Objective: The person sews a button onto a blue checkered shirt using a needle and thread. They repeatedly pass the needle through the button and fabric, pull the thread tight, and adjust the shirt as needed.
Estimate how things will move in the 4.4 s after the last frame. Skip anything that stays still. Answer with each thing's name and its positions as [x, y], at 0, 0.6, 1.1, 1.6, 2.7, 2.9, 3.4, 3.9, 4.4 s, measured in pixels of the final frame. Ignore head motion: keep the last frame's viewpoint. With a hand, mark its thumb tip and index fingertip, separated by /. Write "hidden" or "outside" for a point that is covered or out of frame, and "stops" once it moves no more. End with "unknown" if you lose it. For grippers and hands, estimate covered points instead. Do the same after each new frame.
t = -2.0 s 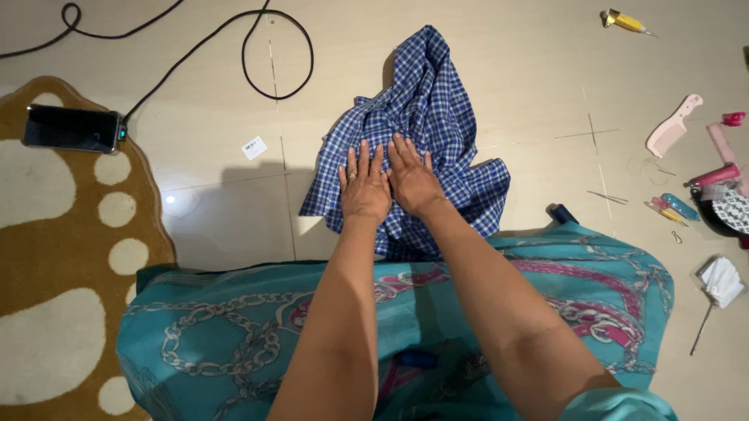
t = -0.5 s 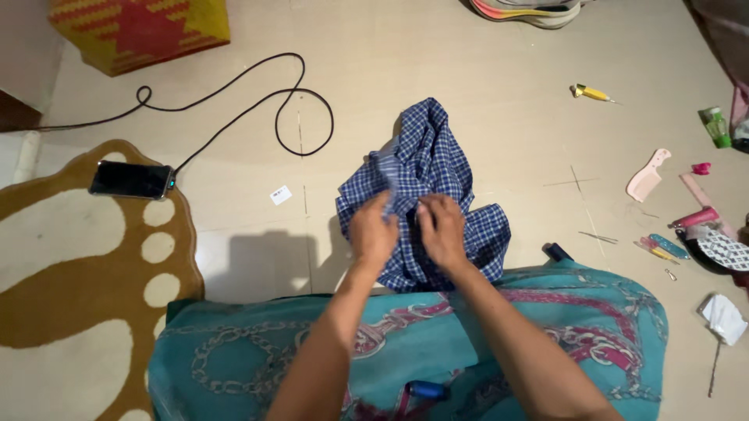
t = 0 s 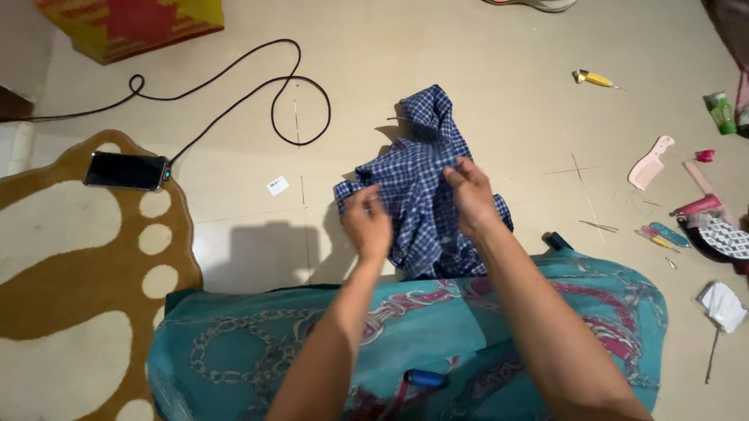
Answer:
blue checkered shirt: [421, 193] [439, 198] [457, 130] [439, 182] [424, 186] [420, 187] [423, 183] [426, 179] [420, 190]
left hand: [373, 197]/[377, 190] [404, 190]/[394, 186] [389, 157]/[392, 143] [360, 219]/[347, 188] [377, 158]/[372, 183] [375, 155]/[371, 182] [437, 184]/[431, 170] [383, 168]/[372, 169] [370, 172]/[363, 165]
right hand: [446, 170]/[443, 163] [419, 201]/[442, 119] [547, 105]/[539, 65] [481, 148]/[481, 119] [464, 168]/[463, 181] [465, 163]/[463, 176] [445, 183]/[444, 190] [450, 211]/[454, 213] [436, 214]/[428, 206]

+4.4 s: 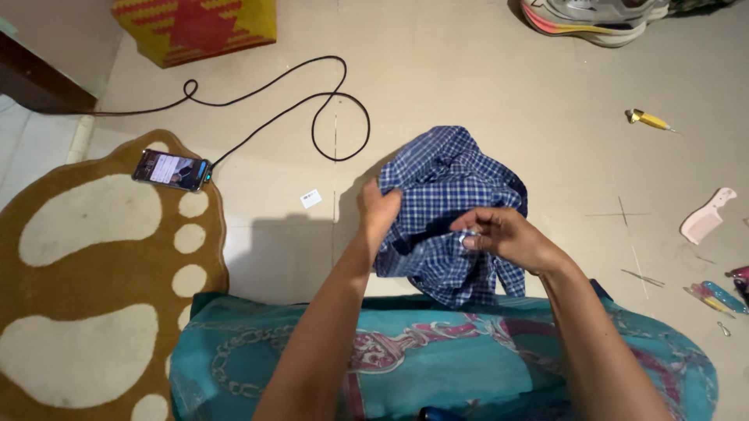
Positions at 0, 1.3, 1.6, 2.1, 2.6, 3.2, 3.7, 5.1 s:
blue checkered shirt: [448, 214] [449, 222] [448, 231] [450, 230] [451, 228] [453, 227] [453, 228] [451, 240]
left hand: [398, 190]/[390, 182] [425, 217]/[422, 191] [428, 226]/[431, 209] [433, 235]/[434, 211] [430, 226]/[423, 217] [424, 225]/[428, 220] [418, 218]/[420, 207] [392, 197]/[401, 188]
right hand: [463, 243]/[455, 233] [463, 244]/[452, 227] [445, 227]/[439, 222] [446, 217]/[449, 211] [449, 229]/[456, 217] [440, 217]/[446, 221] [450, 230]/[447, 220] [485, 199]/[491, 195]

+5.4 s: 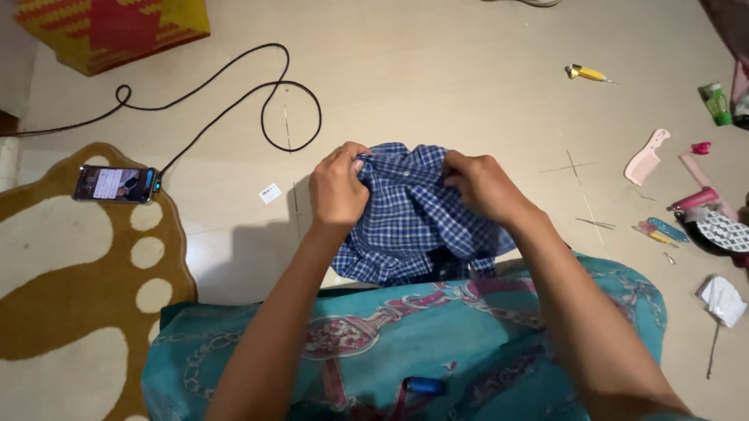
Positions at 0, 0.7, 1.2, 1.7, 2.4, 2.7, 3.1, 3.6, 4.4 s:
blue checkered shirt: [412, 213] [426, 205] [425, 205] [425, 196] [423, 193] [421, 195] [420, 197] [420, 197] [424, 192]
left hand: [358, 158]/[367, 151] [362, 184]/[365, 176] [357, 186]/[362, 179] [444, 199]/[441, 181] [427, 197]/[423, 192] [420, 200]/[416, 196] [412, 196]/[406, 187] [413, 196]/[410, 189] [415, 193]/[414, 186]
right hand: [453, 175]/[447, 166] [476, 188]/[470, 182] [476, 187]/[470, 183] [455, 191]/[448, 183] [435, 203]/[441, 196] [432, 207]/[439, 203] [439, 187]/[438, 189] [427, 202]/[427, 200] [500, 147]/[497, 153]

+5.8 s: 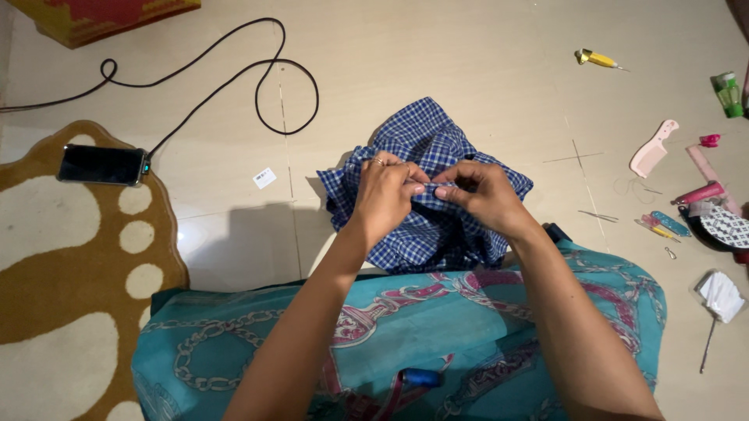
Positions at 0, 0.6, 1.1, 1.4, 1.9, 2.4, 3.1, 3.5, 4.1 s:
blue checkered shirt: [424, 185] [422, 179] [430, 177] [444, 180] [457, 167] [434, 178] [425, 175] [428, 175] [435, 176]
left hand: [423, 186]/[423, 183] [421, 189]/[414, 191] [436, 185]/[437, 192] [437, 181]/[438, 191] [433, 168]/[427, 173] [425, 179]/[418, 183] [429, 186]/[424, 192] [432, 186]/[425, 192] [462, 197]/[458, 205]
right hand: [437, 194]/[437, 186] [444, 181]/[451, 172] [442, 205]/[443, 192] [459, 209]/[459, 191] [465, 213]/[457, 177] [511, 317]/[500, 314] [466, 389]/[459, 382] [482, 340]/[469, 338] [576, 350]/[569, 339]

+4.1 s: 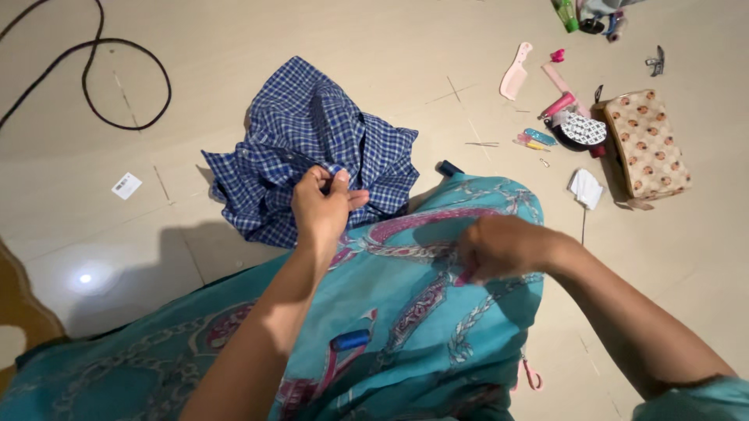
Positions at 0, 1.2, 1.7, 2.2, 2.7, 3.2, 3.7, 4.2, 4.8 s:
blue checkered shirt: [311, 154] [314, 155] [311, 163] [307, 168] [309, 167] [301, 166] [294, 168] [289, 166] [288, 164]
sewing needle with thread: hidden [384, 202] [430, 168] [460, 122] [492, 72] [425, 116] [356, 162] [285, 210] [298, 205]
left hand: [344, 170]/[343, 178] [337, 181]/[336, 180] [293, 183]/[289, 182] [270, 192]/[267, 195] [268, 194]/[262, 196] [274, 173]/[273, 176] [279, 217]/[279, 224] [283, 221]/[285, 224] [294, 209]/[292, 211]
right hand: [476, 282]/[469, 274] [394, 203]/[392, 211] [438, 169]/[438, 176] [466, 118]/[466, 126] [500, 68]/[501, 74] outside [347, 206]/[316, 198] [298, 209]/[284, 196] [310, 207]/[308, 201]

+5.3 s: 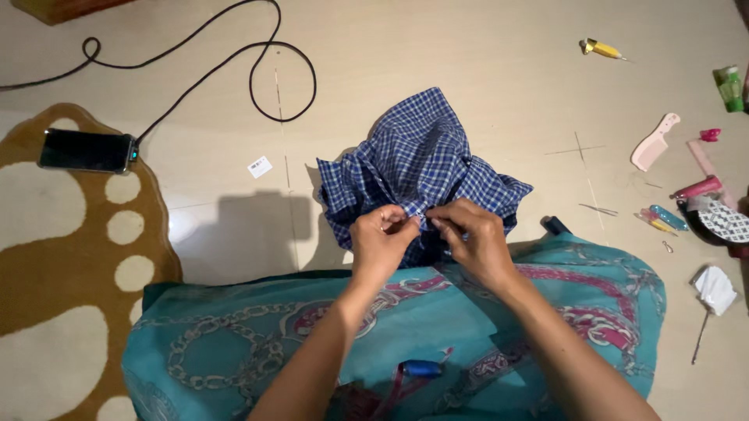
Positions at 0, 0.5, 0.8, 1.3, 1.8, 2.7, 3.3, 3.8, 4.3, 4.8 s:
blue checkered shirt: [421, 175] [423, 177] [424, 176] [413, 171] [394, 191] [404, 180] [411, 188] [415, 180] stops
sewing needle with thread: [424, 214] [422, 215] [412, 210] [404, 198] [408, 193] [415, 183] [411, 179] [408, 176] [418, 176] [416, 176]
left hand: [417, 219]/[410, 218] [416, 219]/[413, 220] [408, 213]/[399, 206] [404, 202]/[397, 190] [400, 194]/[401, 184] [414, 185]/[402, 175] [411, 189]/[402, 185] [403, 182]/[397, 180] [406, 180]/[399, 164] [404, 174]/[399, 170]
right hand: [441, 224]/[431, 212] [439, 224]/[427, 212] [427, 219]/[419, 210] [423, 202]/[413, 197] [426, 197]/[412, 188] [423, 180]/[426, 179] [422, 183]/[425, 180] [418, 178]/[416, 175] [421, 182]/[419, 178] [425, 187]/[421, 183]

